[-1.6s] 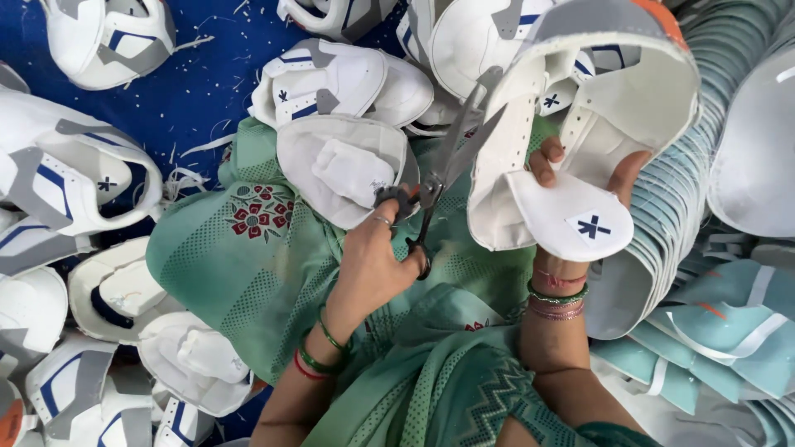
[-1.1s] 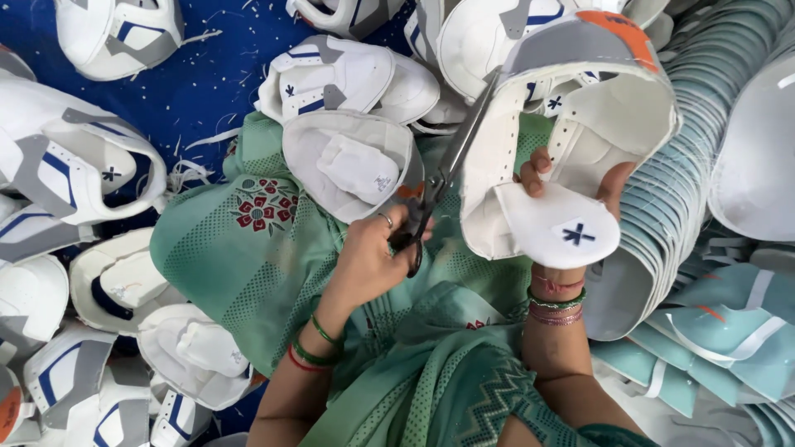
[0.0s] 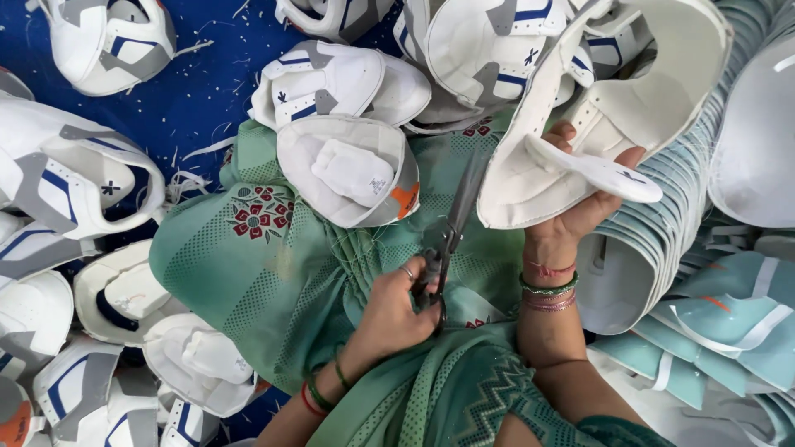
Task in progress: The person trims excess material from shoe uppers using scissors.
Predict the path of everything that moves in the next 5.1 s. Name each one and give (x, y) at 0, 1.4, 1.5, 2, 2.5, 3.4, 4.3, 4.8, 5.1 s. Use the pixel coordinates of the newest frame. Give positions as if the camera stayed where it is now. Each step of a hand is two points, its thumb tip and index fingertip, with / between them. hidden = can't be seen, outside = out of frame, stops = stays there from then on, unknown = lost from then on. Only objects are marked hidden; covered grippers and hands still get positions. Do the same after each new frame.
large metal scissors: (450, 236) (437, 199) (436, 189) (437, 180) (430, 197) (417, 218) (422, 201) (369, 185) outside
white and grey shoe upper: (602, 112) (585, 94) (581, 92) (565, 90) (565, 98) (571, 93) (554, 122) (456, 180) (8, 228)
left hand: (435, 300)/(435, 278) (363, 216)/(369, 196) (359, 205)/(366, 193) (369, 203)/(368, 185) (366, 234)/(370, 212) (371, 258)/(370, 229) (395, 253)/(391, 240) (417, 250)/(399, 235) (1, 332)/(5, 309)
right hand: (647, 158)/(587, 124) (560, 188)/(627, 130) (551, 194)/(624, 136) (511, 191)/(607, 140) (566, 187)/(605, 130) (539, 173)/(625, 119) (513, 165)/(560, 137) (480, 179)/(470, 157) (420, 212)/(411, 180)

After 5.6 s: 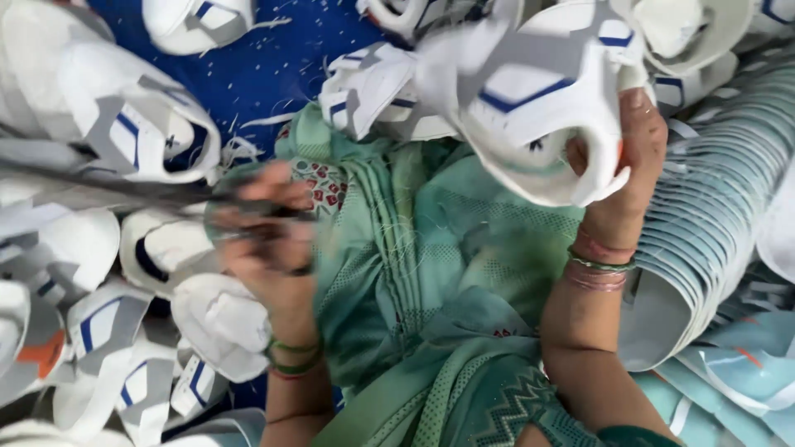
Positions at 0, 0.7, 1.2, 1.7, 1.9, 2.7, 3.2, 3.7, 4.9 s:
large metal scissors: (186, 199) (478, 218) (465, 214) (460, 159) (522, 201) (450, 173) (467, 195) (484, 203) (464, 183)
white and grey shoe upper: (534, 106) (650, 170) (637, 174) (723, 236) (633, 262) (580, 168) (575, 162) (575, 162) (592, 149)
left hand: (260, 236)/(250, 203) (467, 291)/(487, 268) (452, 279)/(473, 263) (482, 230)/(477, 194) (519, 262)/(511, 235) (453, 224)/(451, 195) (433, 225)/(435, 193) (430, 212)/(439, 195) (478, 234)/(465, 208)
right hand: (643, 100)/(604, 114) outside/(752, 213) outside/(764, 212) (785, 254)/(744, 193) (717, 206)/(693, 211) (576, 218)/(588, 196) (577, 197)/(580, 190) (590, 192)/(588, 194) (608, 174)/(644, 138)

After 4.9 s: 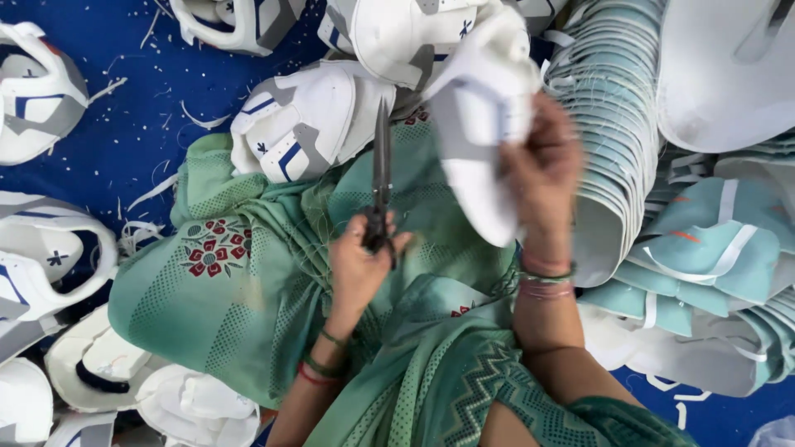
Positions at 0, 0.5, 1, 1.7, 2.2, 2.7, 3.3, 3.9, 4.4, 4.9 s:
large metal scissors: (380, 192) (411, 140) (388, 178) (407, 199) (406, 200) (394, 119) (333, 171) (389, 221) (369, 219) (256, 192)
white and grey shoe upper: (484, 124) (506, 122) (504, 121) (508, 125) (505, 124) (504, 120) (489, 84) (487, 75) (470, 79) (441, 132)
left hand: (410, 237)/(389, 216) (430, 178)/(419, 164) (384, 222)/(367, 187) (363, 229)/(364, 205) (362, 233)/(363, 214) (430, 169)/(414, 155) (358, 204)/(344, 182) (338, 252)/(341, 232) (364, 254)/(353, 236) (339, 224)/(318, 208)
right hand: (507, 144)/(529, 99) (605, 138)/(605, 126) (477, 150)/(478, 146) (497, 129)/(498, 134) (491, 132)/(493, 139) (480, 266)/(466, 255) (520, 131)/(515, 110) (505, 132)/(507, 113) (488, 137)/(486, 113) (540, 129)/(505, 85)

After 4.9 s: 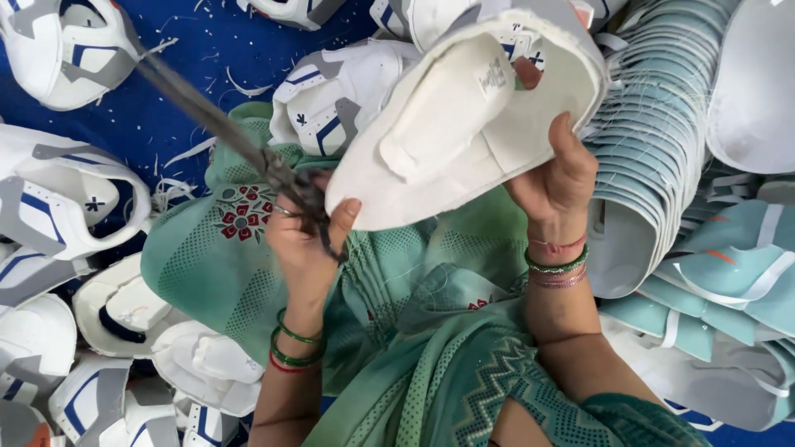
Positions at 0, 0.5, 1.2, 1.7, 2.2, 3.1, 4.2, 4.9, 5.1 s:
large metal scissors: (273, 168) (391, 203) (364, 215) (383, 217) (364, 184) (354, 209) (322, 201) (297, 179) (319, 179)
white and grey shoe upper: (466, 118) (484, 78) (475, 85) (458, 104) (475, 116) (475, 110) (475, 106) (404, 166) (394, 162)
left hand: (354, 206)/(334, 188) (339, 232)/(336, 204) (344, 265)/(343, 218) (348, 263)/(350, 246) (328, 229)/(312, 197) (324, 258)/(320, 232) (356, 264)/(357, 240) (365, 244)/(353, 218) (370, 250)/(359, 218)
right hand: (569, 120)/(535, 73) (588, 102)/(561, 65) (558, 101)/(523, 89) (538, 109)/(507, 95) (549, 109)/(520, 88) (561, 98)/(531, 95) (572, 96)/(545, 104) (459, 197)/(438, 165) (424, 215)/(414, 166)

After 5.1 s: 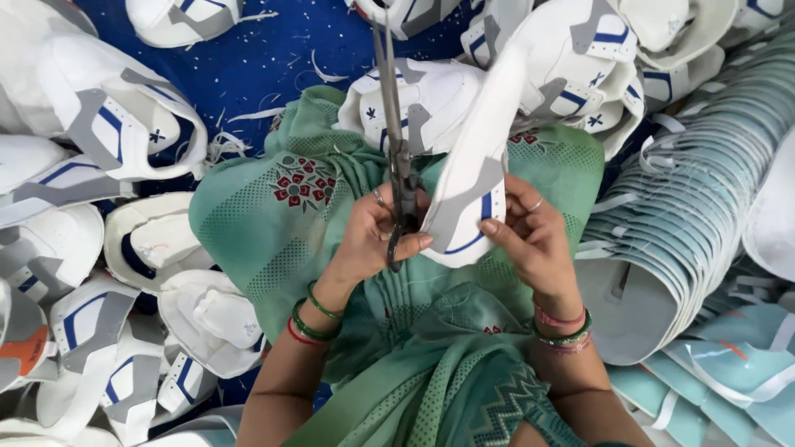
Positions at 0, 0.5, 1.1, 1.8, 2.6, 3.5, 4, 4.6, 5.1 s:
large metal scissors: (400, 161) (412, 202) (363, 167) (357, 172) (350, 179) (474, 248) (500, 194) (489, 222) (327, 116)
white and grey shoe upper: (475, 168) (513, 132) (452, 202) hidden hidden hidden hidden hidden hidden
white and grey shoe upper: (404, 106) (404, 106) (404, 106) (404, 106) (552, 88) (705, 140) (685, 180) (663, 225) (583, 169)
white and grey shoe upper: (493, 96) (493, 96) (493, 96) (493, 96) (493, 96) (493, 96) (493, 96) (493, 96) (399, 20)
left hand: (425, 241)/(423, 209) (415, 278)/(423, 245) (395, 243)/(391, 207) (14, 355)/(6, 301) (388, 217)/(377, 202) (472, 314)/(484, 283) (492, 264)/(514, 250) (489, 273)/(497, 245) (383, 159)/(365, 125)
right hand: (486, 224)/(490, 177) (520, 202)/(538, 153) (489, 247)/(468, 220) (489, 139)/(481, 130) (581, 143)/(577, 136) (710, 186)/(764, 150) unknown

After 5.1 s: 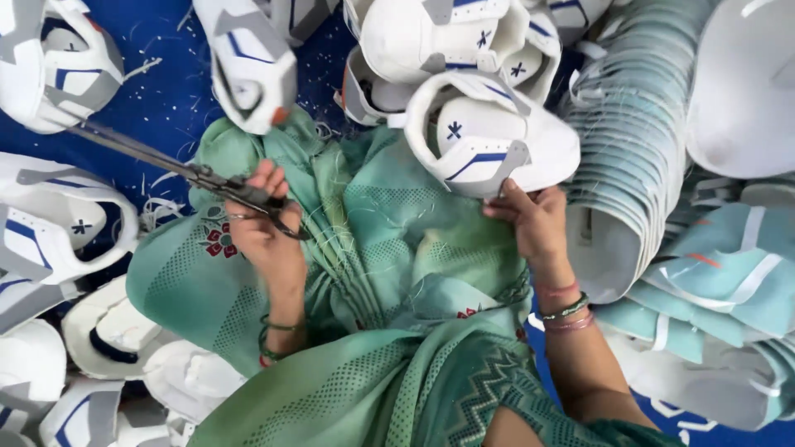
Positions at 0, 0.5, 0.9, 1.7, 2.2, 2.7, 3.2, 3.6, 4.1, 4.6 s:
large metal scissors: (217, 184) (218, 189) (60, 182) (355, 238) (382, 214) (405, 201) (406, 192) (417, 191) (377, 201) (368, 208)
white and grey shoe upper: (491, 134) (493, 122) (493, 122) (476, 129) (458, 130) (450, 130) (458, 131) (447, 135) (451, 134) (454, 133)
white and grey shoe upper: (248, 62) (266, 63) stops
left hand: (293, 200)/(260, 176) (293, 238)/(273, 203) (192, 241)/(157, 213) (385, 277)/(382, 254) (376, 254)/(366, 232) (366, 226)/(364, 201) (370, 228)/(365, 203) (376, 213)/(375, 196) (393, 230)/(376, 235) (401, 238)/(384, 224)
right hand: (509, 182)/(502, 183) (572, 414)/(564, 398) (338, 408)/(291, 386) (464, 172)/(471, 137) (492, 182)/(492, 152) (486, 166)/(488, 160) (541, 150)/(559, 124) (495, 159)/(498, 156) (513, 160)/(539, 126) (441, 173)/(445, 139)

